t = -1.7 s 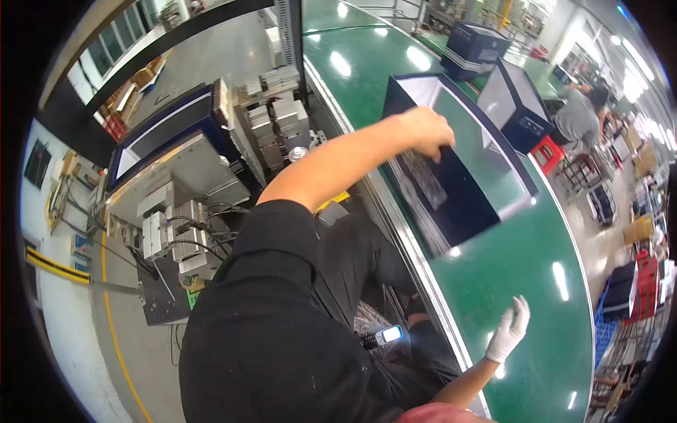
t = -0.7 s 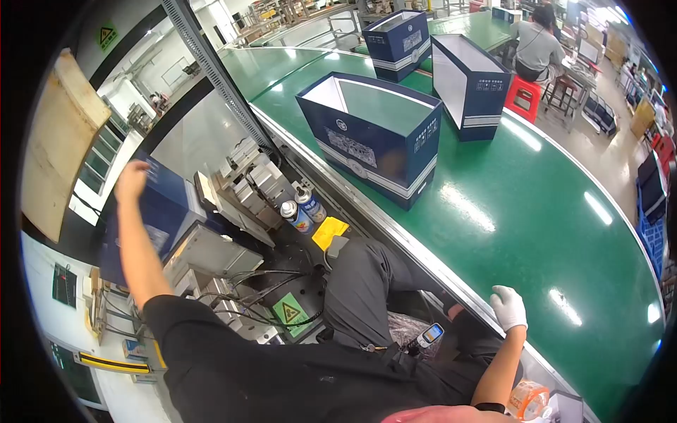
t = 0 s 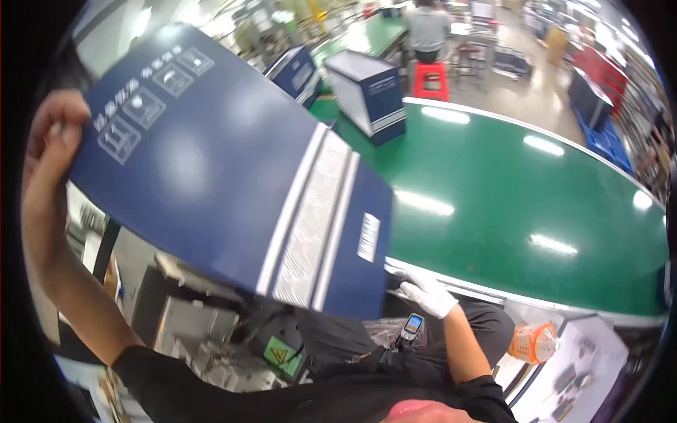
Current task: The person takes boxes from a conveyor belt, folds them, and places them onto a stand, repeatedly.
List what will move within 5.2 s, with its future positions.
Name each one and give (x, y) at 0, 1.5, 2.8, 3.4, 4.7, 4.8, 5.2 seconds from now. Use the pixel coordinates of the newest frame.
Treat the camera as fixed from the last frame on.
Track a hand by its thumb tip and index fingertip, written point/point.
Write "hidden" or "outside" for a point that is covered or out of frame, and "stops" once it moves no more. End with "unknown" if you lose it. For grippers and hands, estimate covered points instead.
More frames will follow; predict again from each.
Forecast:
navy open box with white stripes: (289, 167) (289, 167) (317, 171) (199, 166) (156, 314) (156, 314) hidden
navy open box with white stripes: (238, 174) (441, 191) (623, 237) stops
left hand: (75, 134)/(90, 121) (355, 213)/(349, 188) (305, 185)/(296, 163) (168, 243)/(158, 236) (296, 290)/(295, 279) (295, 272)/(295, 263) (363, 245)/(367, 239)
right hand: (408, 287)/(403, 275) (487, 276)/(481, 266) (474, 239)/(474, 230) (460, 247)/(458, 244) (447, 258)/(447, 253) (446, 259)/(446, 253) (440, 283)/(446, 268)

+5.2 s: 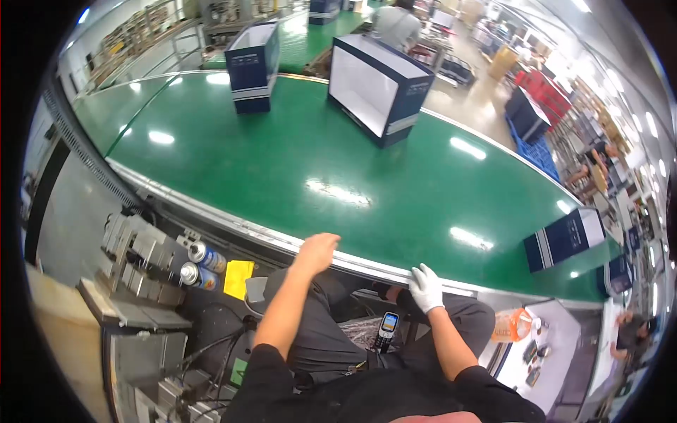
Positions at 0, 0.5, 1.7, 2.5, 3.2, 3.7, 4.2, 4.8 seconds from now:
navy open box with white stripes: hidden hidden hidden hidden hidden hidden (499, 170) (444, 172)
left hand: (334, 246)/(336, 239) (352, 273)/(352, 267) (177, 312)/(174, 306) unknown
right hand: (412, 282)/(416, 267) (398, 300)/(415, 279) (406, 258)/(416, 243) unknown

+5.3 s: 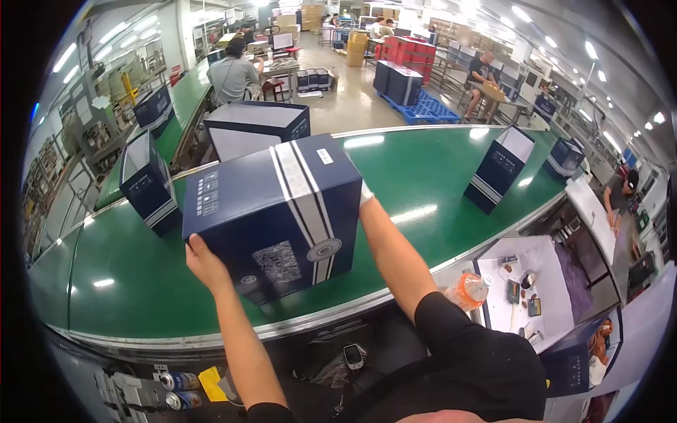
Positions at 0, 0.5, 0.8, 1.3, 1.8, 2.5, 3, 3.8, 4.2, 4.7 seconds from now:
navy open box with white stripes: (275, 217) (305, 200) (328, 228) (471, 179) stops
navy open box with white stripes: (257, 125) (257, 125) (257, 125) (257, 125) (257, 125) (292, 133) (269, 197) (288, 202) (300, 228) (310, 217)
left hand: (191, 235)/(201, 236) (255, 242)/(244, 239) (344, 241)/(329, 241) (254, 319)/(244, 309) (296, 220)/(291, 207) (302, 152)/(298, 148) (172, 198)/(170, 185) (265, 231)/(252, 226) (258, 279)/(251, 271) (258, 276)/(248, 271)
right hand: (342, 158)/(323, 159) (336, 284)/(329, 273) (241, 315)/(241, 303) (343, 243)/(354, 233) (370, 250)/(381, 236) (375, 249)/(385, 237) (379, 249)/(388, 237) (383, 212)/(375, 209) (360, 236)/(350, 232) (366, 223)/(356, 219)

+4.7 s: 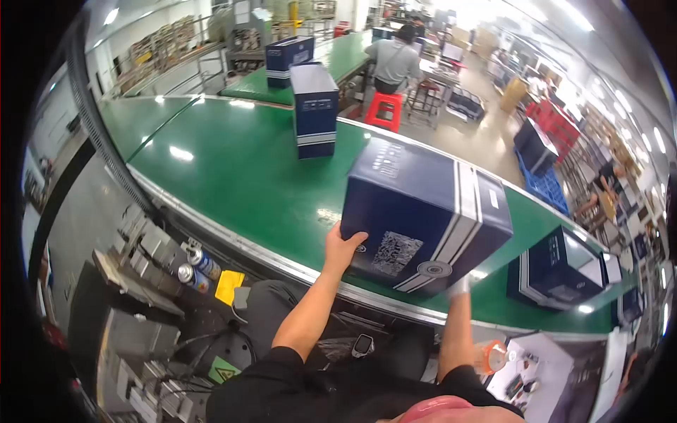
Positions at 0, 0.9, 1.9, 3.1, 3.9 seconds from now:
navy open box with white stripes: (423, 217) hidden (91, 334) hidden hidden
right hand: (462, 250)/(455, 242) (388, 276)/(379, 274) (392, 295)/(389, 288) (395, 302)/(393, 294) (397, 324)/(403, 311)

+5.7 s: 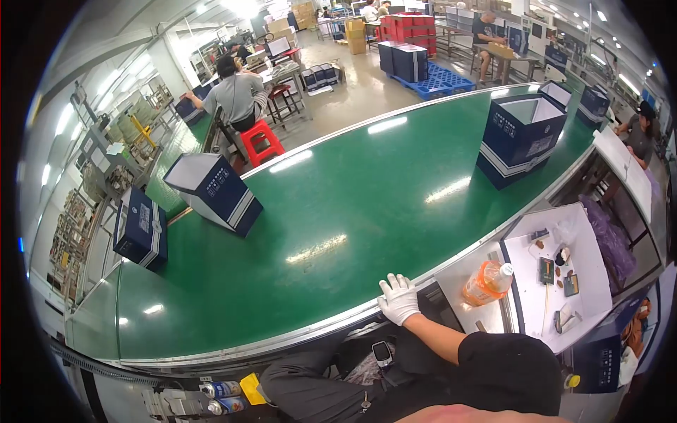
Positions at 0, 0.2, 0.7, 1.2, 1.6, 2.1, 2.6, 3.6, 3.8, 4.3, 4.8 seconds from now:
navy open box with white stripes: hidden hidden hidden hidden (128, 368) (244, 263) (226, 274) (362, 210) (452, 179) stops
navy open box with white stripes: (215, 194) (215, 194) (215, 194) (215, 194) (215, 194) (215, 194) (215, 194) (215, 194) (215, 194) (240, 179) (264, 178)

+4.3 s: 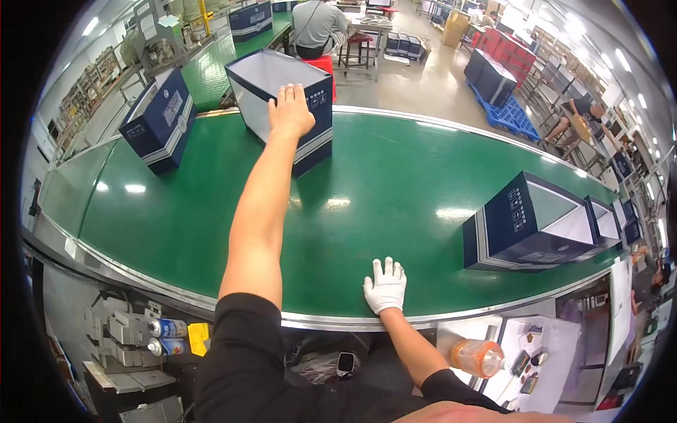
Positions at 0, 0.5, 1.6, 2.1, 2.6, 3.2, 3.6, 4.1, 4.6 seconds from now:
navy open box with white stripes: (281, 108) (311, 127) (343, 262) (331, 262) (347, 270) (170, 298) hidden hidden hidden
left hand: (304, 108)/(298, 87) (270, 157)/(275, 155) (390, 292)/(397, 269) (393, 276)/(383, 267) (350, 253)/(339, 233) (175, 321)/(152, 318) unknown

